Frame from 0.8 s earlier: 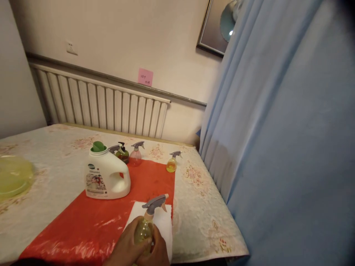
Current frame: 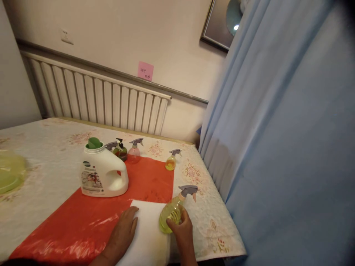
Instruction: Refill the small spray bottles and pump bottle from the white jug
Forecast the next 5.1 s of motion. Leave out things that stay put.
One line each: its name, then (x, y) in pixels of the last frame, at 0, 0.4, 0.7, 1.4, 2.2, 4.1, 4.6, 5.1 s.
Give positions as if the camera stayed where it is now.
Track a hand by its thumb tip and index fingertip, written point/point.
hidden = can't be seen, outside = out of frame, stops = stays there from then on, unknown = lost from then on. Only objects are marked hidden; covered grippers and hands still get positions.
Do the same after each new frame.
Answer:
yellow spray bottle: (173, 212) (174, 195) (170, 184) (161, 179) (161, 178) (162, 157) stops
left hand: (135, 217)/(138, 210) (137, 217)/(141, 210) (135, 219)/(139, 211) (136, 218)/(140, 210) (164, 171)/(161, 170) (163, 152)/(161, 151) (147, 186)/(148, 187) (137, 216)/(136, 212)
right hand: (170, 219)/(175, 204) (171, 199)/(178, 189) (167, 187)/(173, 178) (163, 188)/(166, 181) (166, 206)/(161, 202) (163, 209)/(160, 206) (166, 207)/(160, 206) (165, 206)/(159, 207)

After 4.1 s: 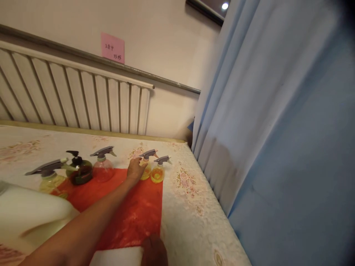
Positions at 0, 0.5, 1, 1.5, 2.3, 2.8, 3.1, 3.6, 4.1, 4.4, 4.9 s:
left hand: (146, 161)/(143, 160) (118, 226)/(121, 225) outside outside outside outside outside outside outside outside outside
right hand: (148, 252)/(142, 249) (150, 252)/(142, 252) (149, 251)/(140, 256) (148, 250)/(140, 258) (148, 254)/(140, 262) (147, 254)/(139, 261) (148, 254)/(140, 257) (148, 254)/(140, 254) stops

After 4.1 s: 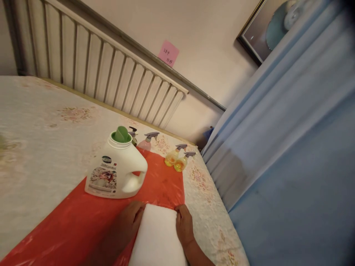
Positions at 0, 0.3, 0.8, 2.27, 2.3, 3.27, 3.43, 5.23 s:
right hand: (181, 213)/(176, 212) (181, 212)/(175, 212) (181, 213)/(176, 212) (181, 212)/(176, 212) (181, 212)/(176, 212) (181, 212)/(176, 212) (181, 212)/(176, 212) (147, 141)/(150, 140)

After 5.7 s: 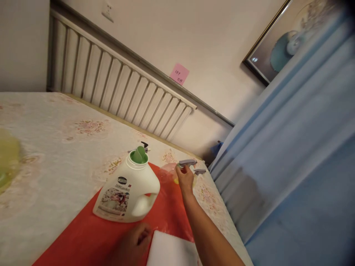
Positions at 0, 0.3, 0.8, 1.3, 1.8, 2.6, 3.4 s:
clear pink bottle: (169, 173) (171, 220) (169, 249) (168, 257) (160, 258) (156, 260) (156, 257)
grey spray head with pale green trigger: (187, 163) (202, 201) (207, 232) (208, 237) (203, 234) (199, 233) (202, 231)
left hand: (153, 235)/(151, 238) (153, 226)/(155, 220) (151, 234)/(162, 219) (154, 243)/(162, 225) (147, 225)/(163, 227) stops
right hand: (178, 166)/(177, 167) (189, 200)/(188, 199) (192, 230)/(189, 223) (197, 230)/(191, 225) (191, 240)/(195, 221) (189, 243)/(197, 213) (189, 236)/(200, 212)

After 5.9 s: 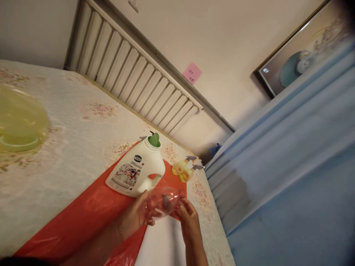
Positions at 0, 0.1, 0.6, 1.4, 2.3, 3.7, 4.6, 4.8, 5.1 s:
clear pink bottle: (164, 202) (163, 205) (156, 223) (155, 212) (151, 211) (148, 211) stops
white jug with green spout: (138, 169) (138, 169) (138, 169) (138, 169) (132, 165) (204, 249) (199, 256) stops
left hand: (150, 191)/(163, 194) (152, 192)/(164, 196) (157, 224)/(164, 204) (152, 220)/(162, 199) (149, 221)/(158, 207) (151, 215)/(159, 202) (152, 215)/(158, 208) stops
right hand: (178, 205)/(177, 197) (176, 211)/(176, 197) (159, 226)/(163, 204) (160, 217)/(164, 202) (145, 169)/(147, 164) (228, 252)/(220, 250) (222, 250)/(207, 235) (220, 248)/(205, 234) (219, 244)/(205, 231)

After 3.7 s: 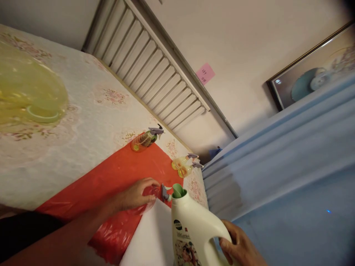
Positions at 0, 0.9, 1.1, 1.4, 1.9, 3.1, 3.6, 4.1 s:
right hand: (219, 238)/(211, 237) (215, 234)/(201, 222) (213, 232)/(200, 221) (212, 229)/(200, 218) (213, 225)/(200, 215) (214, 223)/(202, 212) stops

